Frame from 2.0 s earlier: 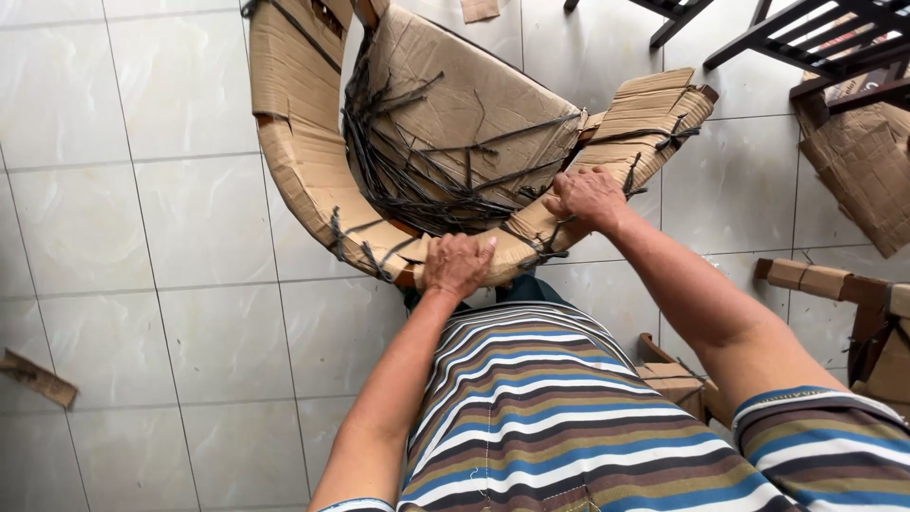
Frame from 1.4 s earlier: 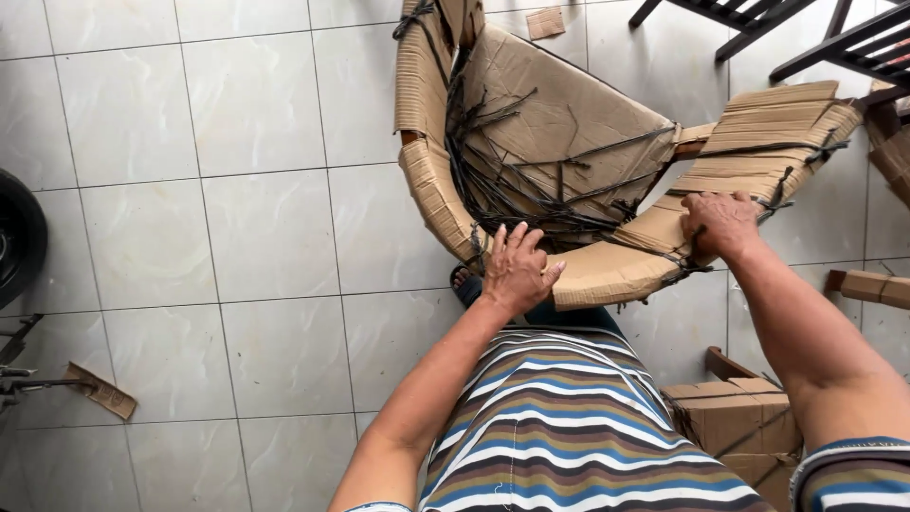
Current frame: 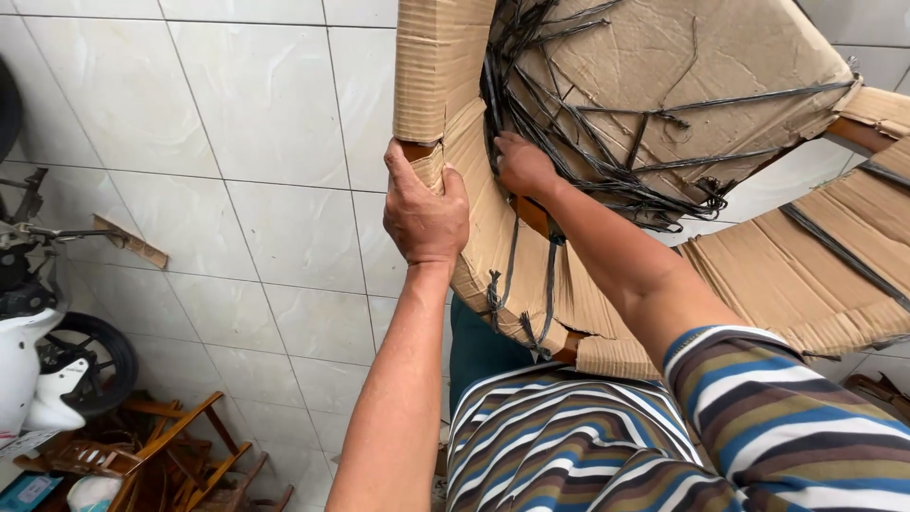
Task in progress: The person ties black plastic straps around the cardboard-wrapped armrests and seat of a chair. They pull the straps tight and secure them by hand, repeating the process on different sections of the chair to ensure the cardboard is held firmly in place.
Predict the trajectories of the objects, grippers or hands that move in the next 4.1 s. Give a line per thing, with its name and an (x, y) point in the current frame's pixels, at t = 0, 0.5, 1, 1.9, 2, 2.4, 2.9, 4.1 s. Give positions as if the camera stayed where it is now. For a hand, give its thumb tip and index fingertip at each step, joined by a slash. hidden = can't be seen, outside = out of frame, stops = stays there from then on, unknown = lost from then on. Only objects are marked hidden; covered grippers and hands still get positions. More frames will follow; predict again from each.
black plastic strap: hidden (672, 160) (792, 330) (574, 332) (570, 323) (563, 344) (514, 398) (601, 386)
left hand: (446, 172)/(400, 139) (444, 176)/(408, 150) (449, 184)/(402, 146) (384, 206)/(430, 213) (358, 206)/(407, 213) (256, 169)/(308, 175) (340, 285)/(367, 291) (455, 346)/(455, 353)
right hand: (497, 158)/(493, 140) (660, 165)/(668, 139) (792, 349)/(836, 314) (639, 358)/(623, 355) (667, 355)/(647, 349) (684, 376)/(664, 391) (605, 367)/(646, 333) (507, 385)/(506, 383)

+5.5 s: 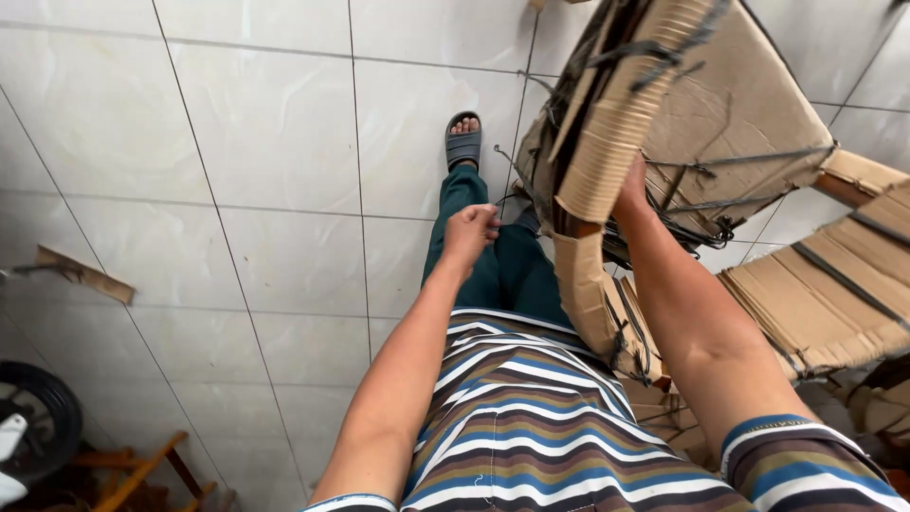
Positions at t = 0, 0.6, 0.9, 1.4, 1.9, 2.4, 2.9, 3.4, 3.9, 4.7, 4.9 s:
black plastic strap: (515, 196) (535, 158) (538, 119) (571, 142) (629, 181) (613, 216) (661, 171) (652, 198) (642, 182) (609, 189) (621, 172)
left hand: (493, 208)/(496, 211) (536, 143)/(544, 147) (491, 99)/(507, 102) (561, 134)/(567, 147) (649, 220)/(612, 230) (643, 218)/(591, 228) (668, 165)/(637, 183) (667, 168)/(635, 185) (641, 170)/(639, 166) (599, 185)/(589, 189) (608, 180)/(603, 188)
right hand: (583, 142)/(573, 144) (549, 136)/(544, 141) (560, 122)/(553, 128) (663, 191)/(645, 203) (620, 206)/(617, 212) (640, 223)/(631, 224) (659, 212)/(634, 226) (641, 211)/(637, 221) (628, 183)/(615, 193) (648, 217)/(633, 222) (642, 220)/(629, 216)

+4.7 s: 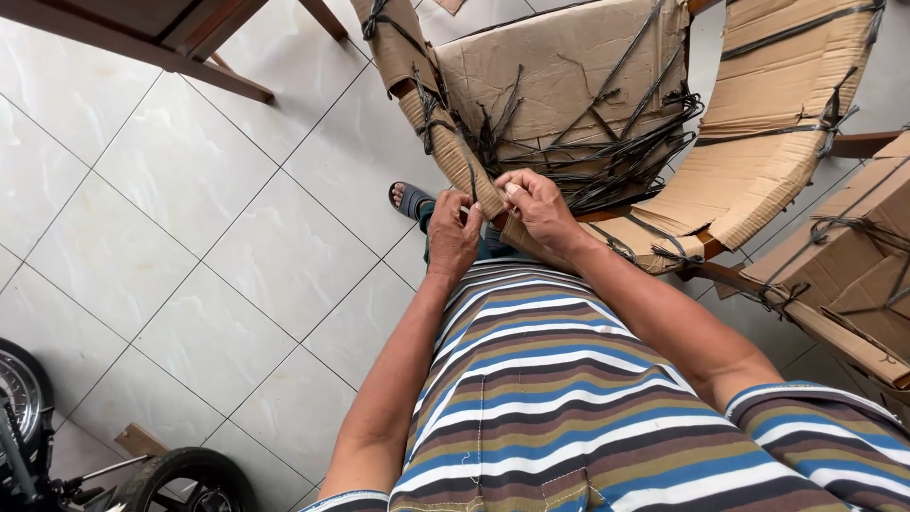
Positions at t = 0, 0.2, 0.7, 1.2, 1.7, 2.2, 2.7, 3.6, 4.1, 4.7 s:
black plastic strap: (475, 196) (469, 184) (488, 196) (481, 187) (485, 188) (477, 192) (486, 199) (497, 202) (493, 202) (488, 211)
left hand: (473, 199)/(472, 205) (470, 194)/(475, 198) (486, 191)/(492, 189) (487, 187)/(494, 190) (477, 176)/(482, 198) (464, 174)/(471, 190) (471, 180)/(463, 167) (490, 206)/(485, 211) (486, 213)/(481, 214) (486, 222)/(489, 223)
right hand: (506, 186)/(502, 196) (507, 190)/(500, 195) (493, 192)/(494, 209) (488, 180)/(485, 196) (503, 192)/(494, 182) (483, 203)/(484, 199) (489, 207)/(486, 209) stops

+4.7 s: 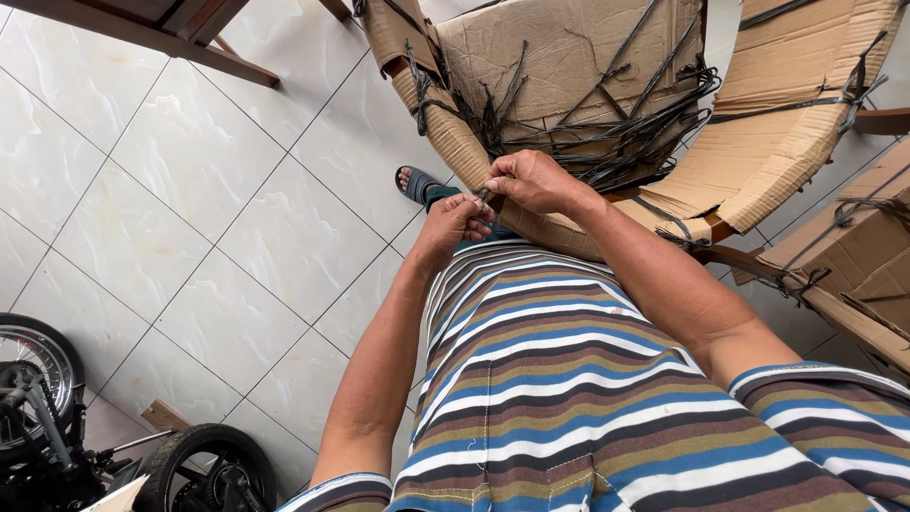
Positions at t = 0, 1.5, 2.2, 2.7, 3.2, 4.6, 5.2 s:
black plastic strap: (485, 195) (482, 184) (503, 169) (492, 172) (479, 168) (475, 166) (472, 164)
left hand: (483, 206)/(487, 208) (465, 191)/(471, 208) (492, 175)/(491, 169) (494, 175)/(498, 171) (487, 169)/(488, 168) (481, 187)/(455, 156) (475, 185)/(452, 157)
right hand: (487, 186)/(488, 190) (495, 168)/(500, 171) (524, 152)/(526, 158) (490, 146)/(482, 153) (491, 164)/(488, 173) (485, 169)/(483, 173) (481, 170)/(482, 175)

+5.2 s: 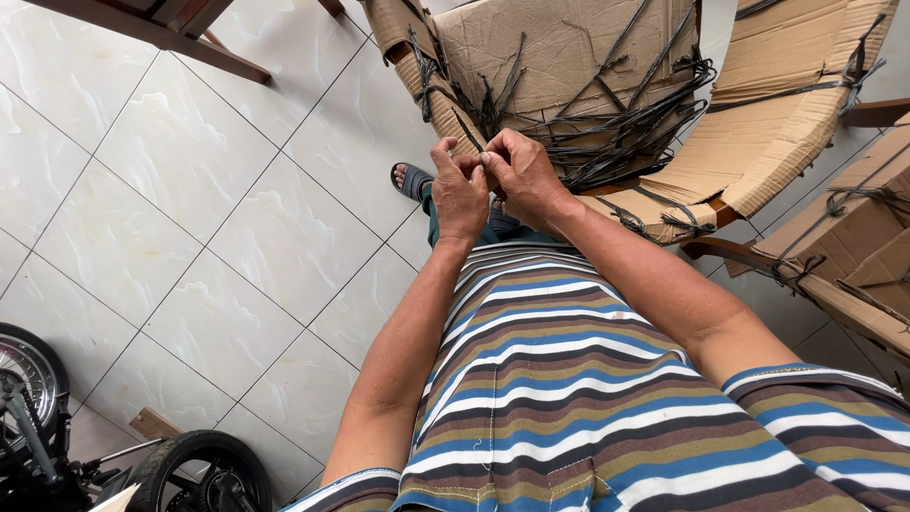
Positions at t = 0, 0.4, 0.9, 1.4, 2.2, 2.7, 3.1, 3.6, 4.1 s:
black plastic strap: (476, 148) (469, 153) (469, 155) (472, 160) (481, 167) (480, 168) (479, 170) (483, 167) (487, 163)
left hand: (479, 171)/(456, 141) (477, 171)/(457, 142) (474, 169)/(454, 141) (472, 171)/(463, 141) (483, 176)/(478, 171) (480, 173)/(475, 176) (475, 176)/(473, 178) (473, 184)/(471, 185) (472, 185)/(472, 185)

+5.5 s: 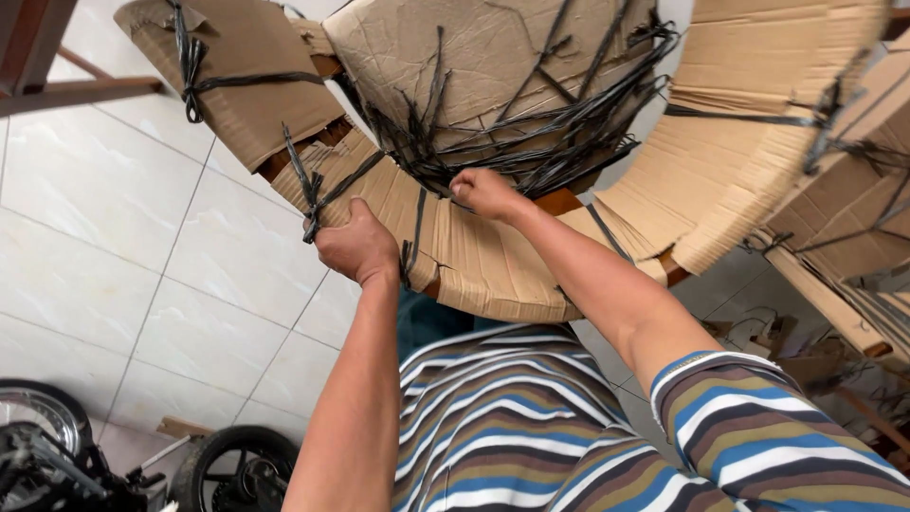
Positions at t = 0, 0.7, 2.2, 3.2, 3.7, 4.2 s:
black plastic strap: hidden hidden (469, 351) (626, 407) (677, 322) (658, 338)
left hand: (356, 197)/(350, 223) (355, 193)/(333, 194) (346, 384)/(386, 373) (236, 380)/(277, 367) (402, 372)/(420, 366) (485, 356)/(501, 348)
right hand: (452, 189)/(449, 187) (447, 91)/(448, 46) (381, 428)/(368, 364) (715, 379)/(713, 379) outside (554, 363)/(537, 365)

